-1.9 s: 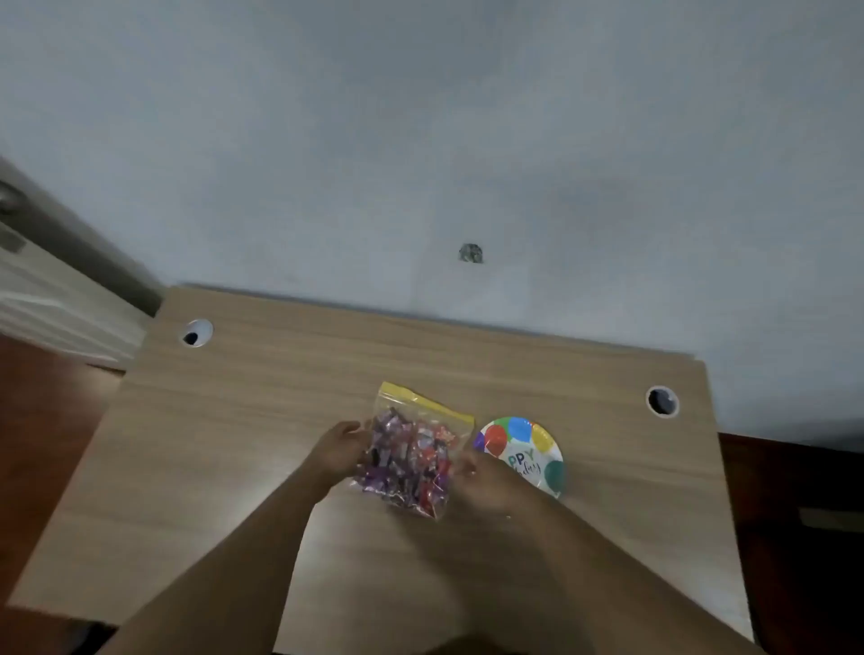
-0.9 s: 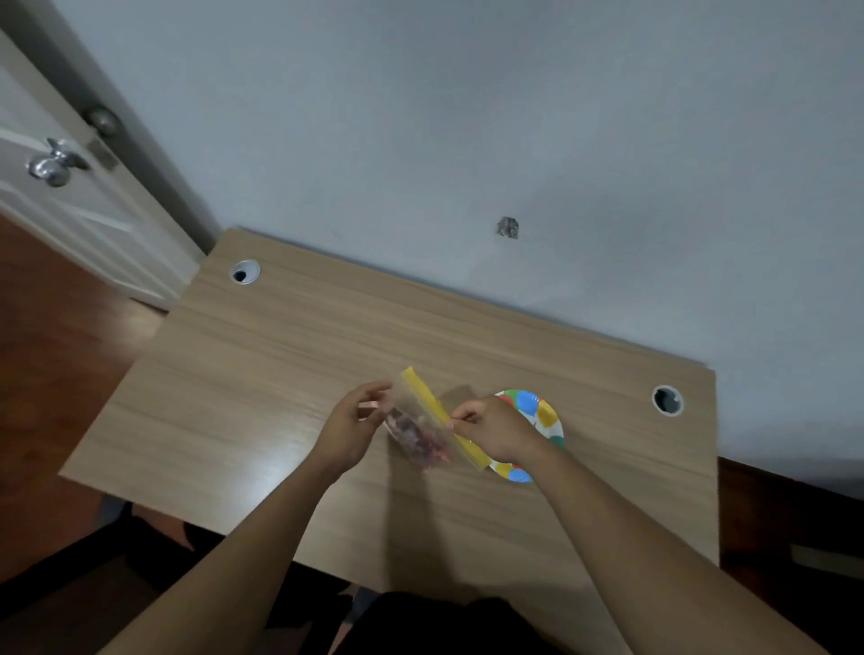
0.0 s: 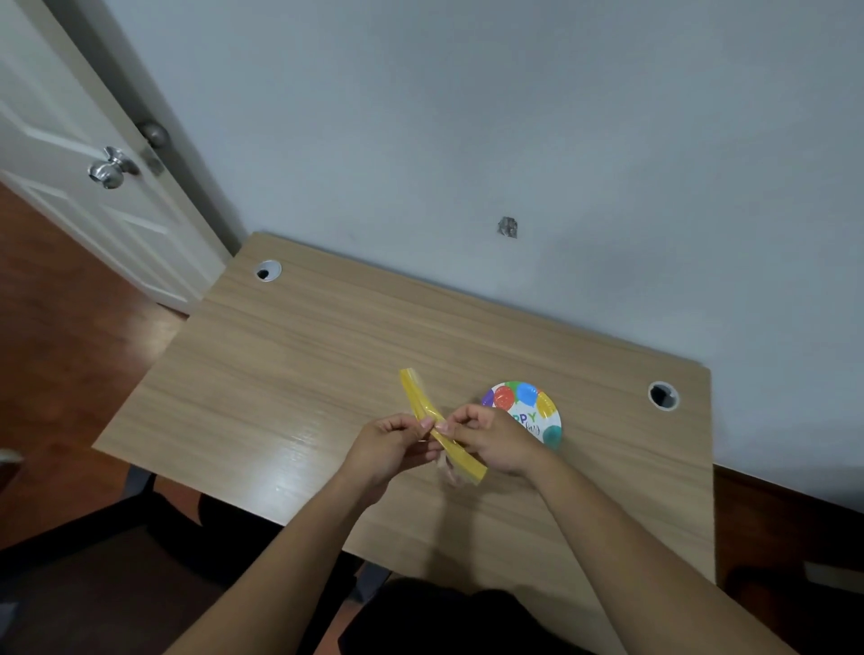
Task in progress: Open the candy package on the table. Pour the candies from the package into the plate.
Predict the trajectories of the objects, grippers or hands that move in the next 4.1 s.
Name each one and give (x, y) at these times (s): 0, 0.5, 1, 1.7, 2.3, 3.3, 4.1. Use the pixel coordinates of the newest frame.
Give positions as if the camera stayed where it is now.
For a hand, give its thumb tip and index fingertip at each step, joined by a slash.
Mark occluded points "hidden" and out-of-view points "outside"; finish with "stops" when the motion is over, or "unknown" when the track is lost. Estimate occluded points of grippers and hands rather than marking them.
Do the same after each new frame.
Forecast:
clear candy bag with yellow zip seal: (440, 432) (443, 423) (453, 420) (450, 403) (516, 449) (537, 456) (513, 475)
left hand: (431, 423)/(433, 433) (432, 419)/(442, 426) (392, 420)/(400, 438) (383, 404)/(406, 432) (469, 467)/(480, 392) (527, 419)/(532, 418) (504, 449)/(512, 465)
right hand: (439, 427)/(447, 432) (451, 409)/(456, 416) (506, 393)/(506, 398) (497, 378)/(504, 381) (533, 401)/(538, 402) (564, 440)/(540, 446) (531, 448)/(519, 446)

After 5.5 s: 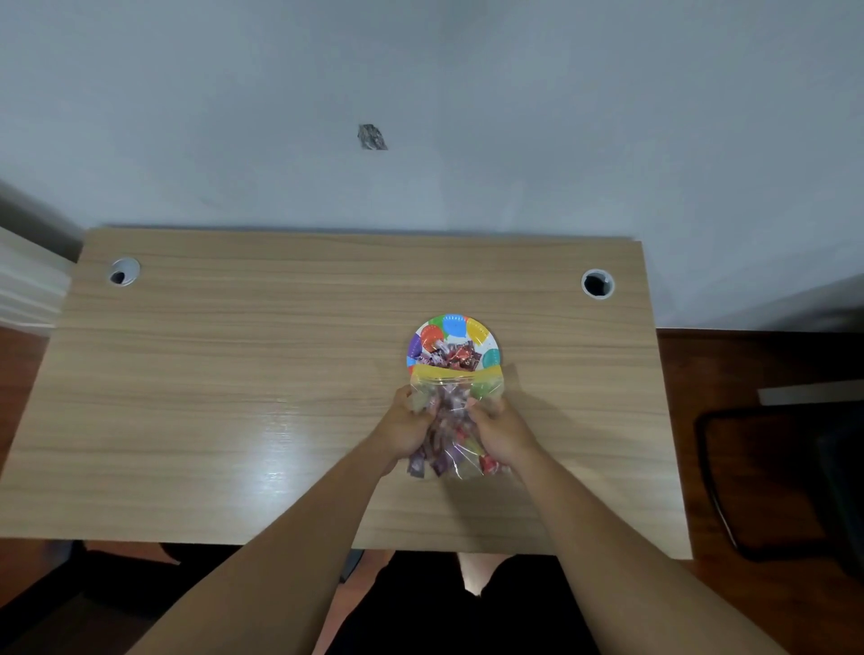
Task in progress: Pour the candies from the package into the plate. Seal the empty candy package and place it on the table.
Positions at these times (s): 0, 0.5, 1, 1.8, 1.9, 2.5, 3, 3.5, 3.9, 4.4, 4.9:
clear candy bag with yellow zip seal: (454, 423) (456, 428) (456, 427) (456, 417) (454, 417) (457, 417) (459, 417) (460, 428) (455, 416) (433, 378) (422, 358)
left hand: (437, 400)/(421, 389) (439, 411)/(424, 395) (436, 418)/(420, 400) (436, 405)/(416, 391) (435, 405)/(416, 391) (441, 402)/(422, 392) (444, 405)/(429, 402) (419, 387)/(427, 403) (399, 384)/(410, 391) (383, 353)/(390, 353) (387, 328)/(379, 338)
right hand: (465, 402)/(459, 401) (468, 407)/(463, 405) (478, 412)/(472, 412) (471, 400)/(472, 414) (472, 409)/(476, 418) (478, 402)/(486, 421) (478, 408)/(480, 419) (484, 406)/(480, 420) (492, 404)/(488, 414) (489, 373)/(492, 375) (450, 369)/(462, 352)

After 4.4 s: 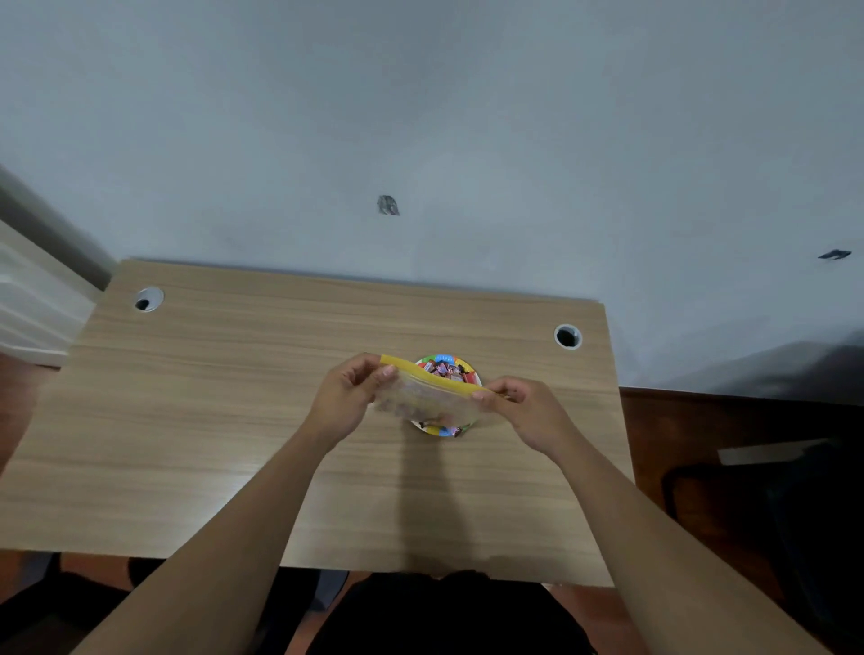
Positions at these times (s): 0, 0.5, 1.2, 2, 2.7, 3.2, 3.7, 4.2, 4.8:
clear candy bag with yellow zip seal: (429, 397) (425, 379) (404, 354) (404, 356) (401, 342) (387, 342) (375, 347) (382, 339) (394, 361)
left hand: (389, 373)/(394, 375) (395, 351)/(389, 359) (387, 326)/(388, 322) (387, 329)/(384, 327) (363, 309)/(369, 313) (332, 306)/(338, 308) (312, 310)/(320, 316) (308, 320)/(318, 325) (397, 334)/(392, 333)
right hand: (477, 394)/(479, 398) (446, 387)/(455, 375) (392, 328)/(410, 335) (389, 333)/(411, 344) (418, 342)/(441, 351) (421, 347)/(443, 356) (413, 337)/(442, 347) (421, 321)/(426, 327) (416, 330)/(421, 332)

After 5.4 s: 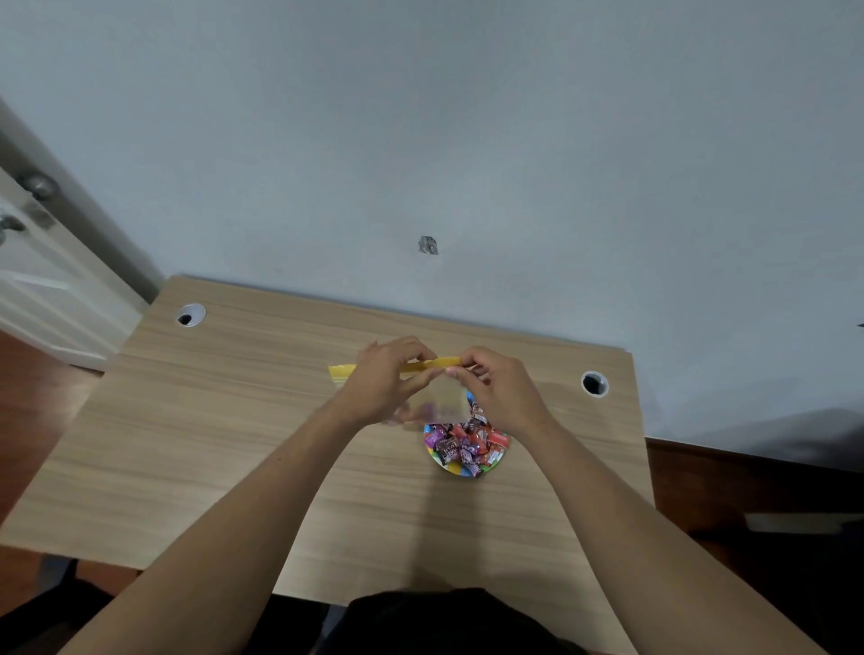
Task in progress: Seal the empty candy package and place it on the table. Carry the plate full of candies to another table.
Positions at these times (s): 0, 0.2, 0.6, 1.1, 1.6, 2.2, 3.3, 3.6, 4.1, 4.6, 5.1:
clear candy bag with yellow zip seal: (424, 396) (423, 397) (420, 399) (415, 391) (406, 399) (345, 441) (361, 400) stops
colorful birthday paper plate: (466, 435) (466, 435) (466, 435) (466, 435) (466, 435) (466, 435) (466, 435) (466, 435) (463, 434) (455, 455) (468, 466)
left hand: (441, 368)/(434, 367) (442, 371)/(430, 369) (412, 380)/(404, 378) (377, 375)/(370, 375) (352, 383)/(331, 388) (280, 419)/(280, 423) (410, 423)/(411, 416) (419, 425)/(418, 419) (430, 431)/(428, 425) (417, 452)/(416, 452) (425, 462)/(425, 463)
right hand: (449, 370)/(455, 374) (449, 373)/(455, 378) (454, 381)/(463, 386) (463, 375)/(470, 379) (458, 375)/(467, 382) (394, 440)/(403, 452) (513, 461)/(512, 454) (481, 482)/(500, 460) (483, 458)/(495, 457) (493, 475)/(493, 474) (505, 491)/(506, 491)

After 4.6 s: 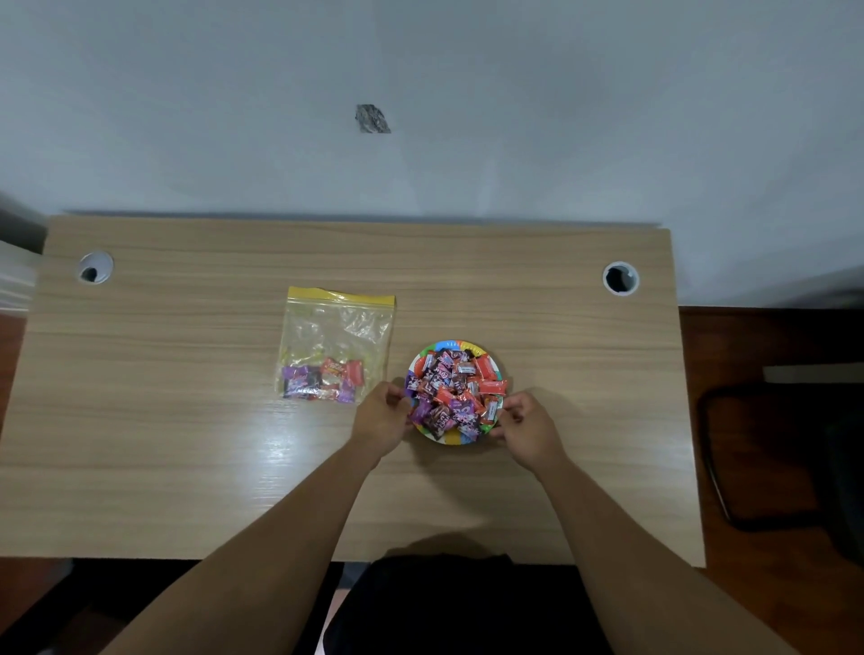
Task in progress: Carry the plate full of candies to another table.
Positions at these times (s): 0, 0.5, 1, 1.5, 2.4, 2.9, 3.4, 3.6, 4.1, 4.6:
colorful birthday paper plate: (455, 392) (470, 408) (556, 443) (779, 578) outside outside outside outside outside outside
left hand: (408, 401)/(407, 402) (418, 415)/(418, 417) (506, 435)/(506, 438) (738, 554)/(738, 562) outside outside outside outside outside outside
right hand: (501, 412)/(501, 411) (516, 434)/(517, 434) (601, 484)/(605, 487) (836, 652)/(838, 653) outside outside outside outside outside outside

